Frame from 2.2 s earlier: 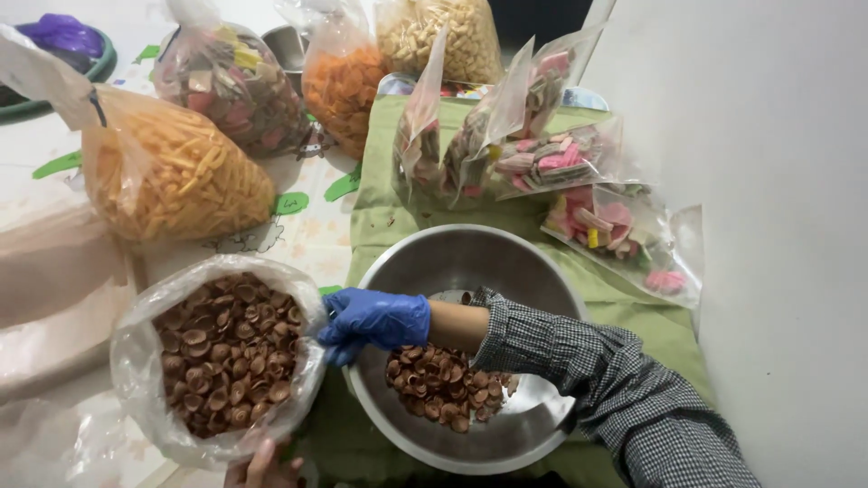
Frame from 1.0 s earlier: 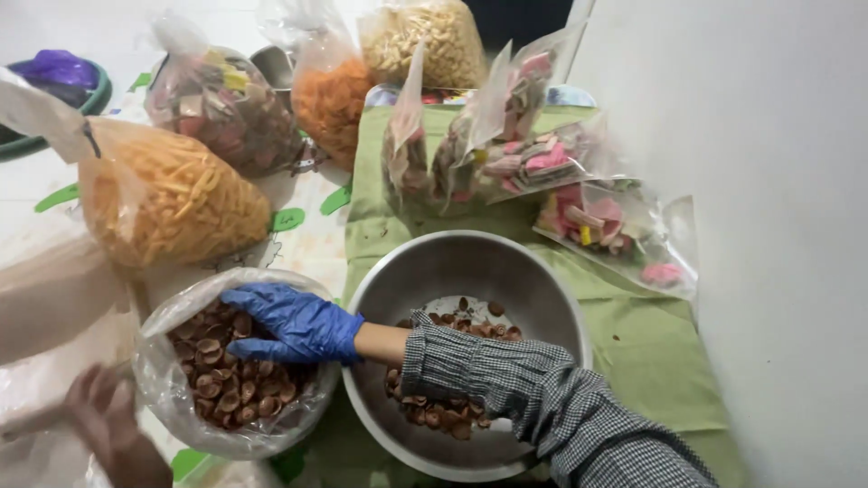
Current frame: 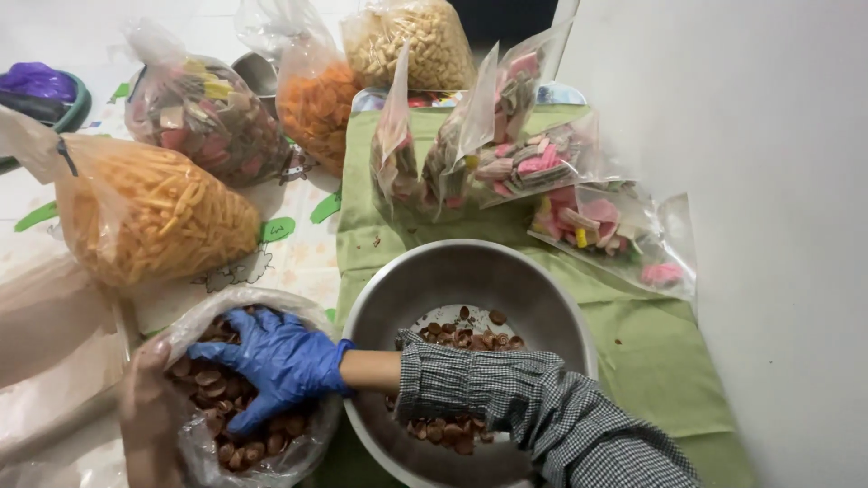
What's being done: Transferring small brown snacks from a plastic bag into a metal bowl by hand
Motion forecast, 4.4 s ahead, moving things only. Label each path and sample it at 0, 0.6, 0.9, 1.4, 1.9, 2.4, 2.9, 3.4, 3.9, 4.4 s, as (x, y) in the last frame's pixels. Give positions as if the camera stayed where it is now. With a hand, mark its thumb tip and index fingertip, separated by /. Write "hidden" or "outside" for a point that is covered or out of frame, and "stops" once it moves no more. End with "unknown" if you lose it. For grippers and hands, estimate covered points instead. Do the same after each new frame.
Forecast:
handful of brown snacks: hidden (237, 365) (236, 358) (240, 343) (353, 322) (433, 335) hidden hidden hidden hidden
left hand: (159, 346)/(181, 334) (158, 346)/(172, 334) (160, 346)/(169, 330) (156, 345)/(170, 332) (152, 350)/(166, 331) (151, 347)/(162, 335) (153, 348)/(163, 333) (133, 346)/(165, 327) (134, 351)/(164, 331) (139, 352)/(168, 333)
right hand: (227, 434)/(186, 348) (226, 394)/(212, 370) (230, 378)/(203, 356) (226, 356)/(218, 353) (337, 341)/(328, 332) (430, 354)/(424, 352) (380, 358)/(388, 350) (227, 430)/(178, 361) (233, 410)/(218, 355) (236, 412)/(212, 348)

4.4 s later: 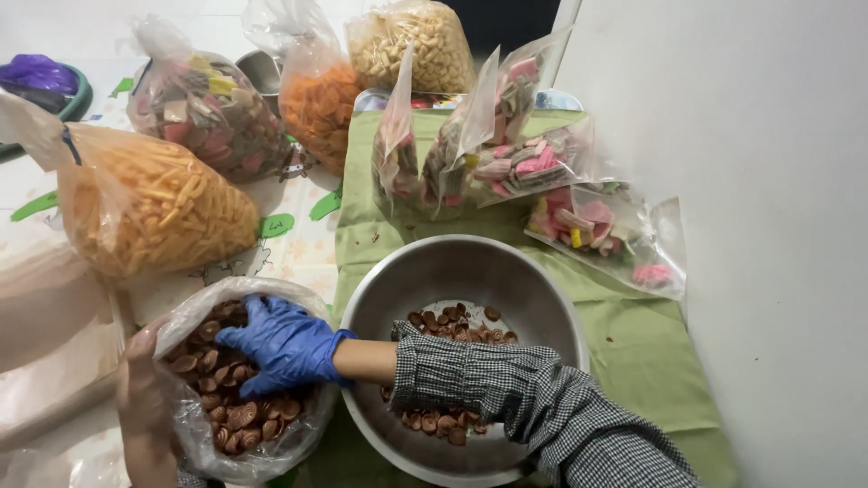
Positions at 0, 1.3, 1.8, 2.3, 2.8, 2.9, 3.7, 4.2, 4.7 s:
handful of brown snacks: hidden (238, 351) (232, 336) (230, 324) (300, 290) (344, 278) (433, 336) hidden hidden
right hand: (238, 396)/(215, 334) (242, 372)/(211, 342) (217, 364)/(218, 337) (212, 349)/(204, 329) (284, 319)/(270, 299) (333, 306)/(320, 288) (441, 365)/(427, 341) (253, 390)/(218, 341) (243, 399)/(221, 362)

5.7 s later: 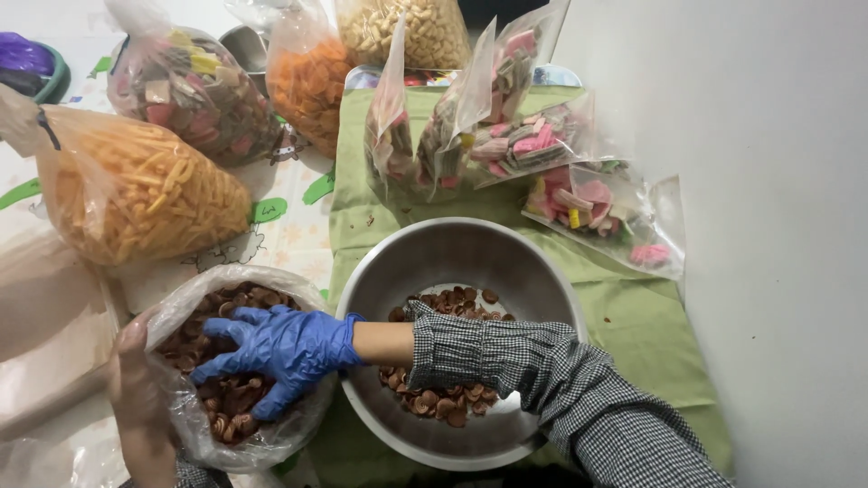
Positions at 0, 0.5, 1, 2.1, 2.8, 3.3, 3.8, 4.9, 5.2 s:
clear plastic bag of brown snacks: (240, 366) (240, 366) (240, 367) (239, 366) (243, 364) (242, 364) (241, 361) (258, 358) (253, 359)
handful of brown snacks: hidden hidden hidden (232, 342) (237, 309) (379, 278) (449, 283) hidden hidden
left hand: (136, 323)/(158, 310) (133, 325)/(156, 308) (134, 325)/(157, 309) (138, 327)/(156, 308) (134, 321)/(160, 306) (138, 319)/(162, 302) (142, 317)/(173, 297) (141, 316)/(162, 305) (148, 318)/(169, 300)
right hand: (252, 422)/(190, 376) (259, 416)/(193, 366) (260, 407)/(193, 357) (232, 353)/(214, 343) (215, 331)/(210, 321) (363, 302)/(352, 294) (429, 309)/(416, 297) (271, 414)/(216, 328) (268, 412)/(191, 334)

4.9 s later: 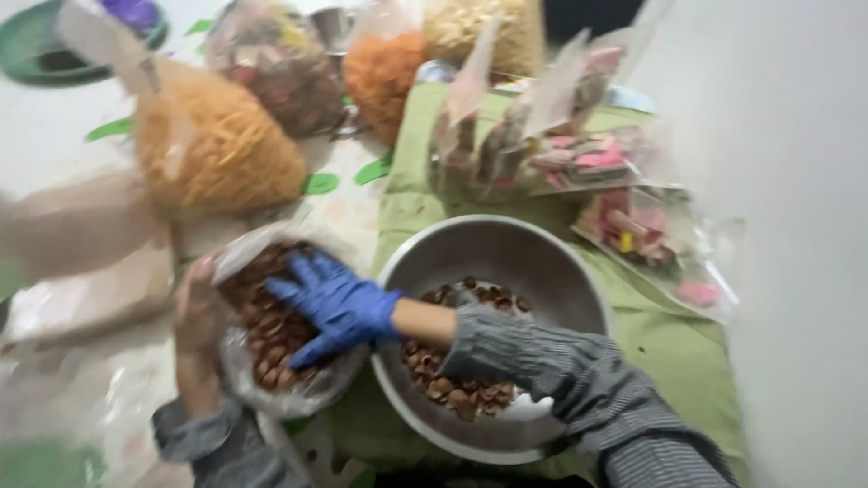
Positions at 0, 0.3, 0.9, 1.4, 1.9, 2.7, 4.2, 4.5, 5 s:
handful of brown snacks: hidden hidden hidden hidden hidden (289, 306) (286, 262) (322, 251) (451, 297)
right hand: (295, 371)/(262, 281) (291, 370)/(239, 281) (289, 366)/(256, 294) (293, 352)/(261, 294) (292, 351)/(261, 296) (291, 346)/(258, 293) (278, 284)/(268, 264) (320, 278)/(302, 254) (461, 315)/(437, 301)

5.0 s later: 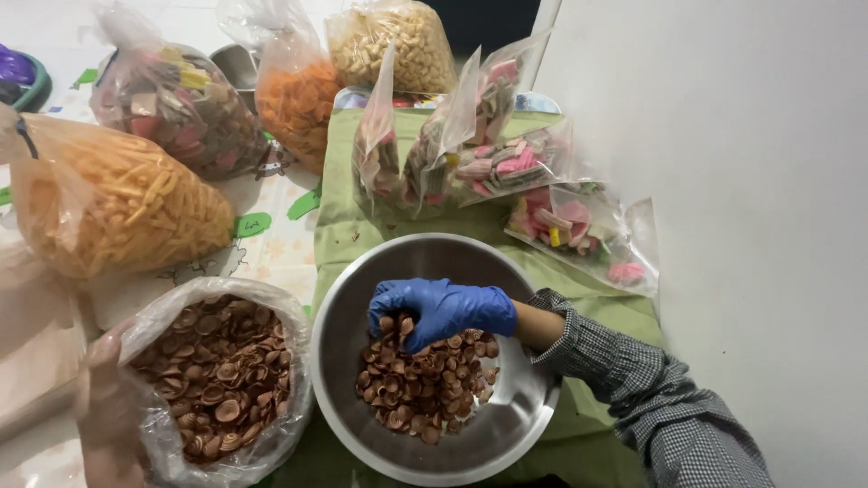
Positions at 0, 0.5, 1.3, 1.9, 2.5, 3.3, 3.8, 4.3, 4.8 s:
right hand: (411, 343)/(384, 335) (407, 346)/(374, 334) (409, 349)/(371, 338) (402, 351)/(370, 343) (394, 357)/(369, 346) (395, 357)/(368, 350) stops

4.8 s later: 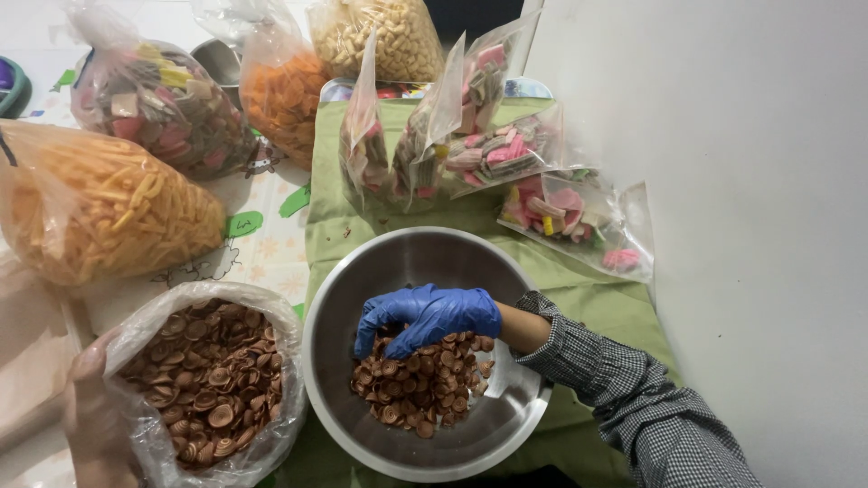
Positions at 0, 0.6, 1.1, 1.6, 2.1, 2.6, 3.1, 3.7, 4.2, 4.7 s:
left hand: (91, 349)/(119, 331) (93, 348)/(120, 333) (92, 349)/(119, 330) (93, 344)/(120, 328) (109, 382)/(105, 359) (87, 349)/(116, 323) (88, 350)/(112, 329) (96, 350)/(124, 330) stops
right hand: (384, 359)/(362, 352) (383, 359)/(361, 353) (384, 359)/(360, 352) (380, 354)/(359, 353) (367, 348)/(353, 337) (206, 400)/(173, 368) (212, 401)/(202, 382) (268, 362)/(240, 340) (234, 361)/(237, 350) (212, 409)/(176, 337)

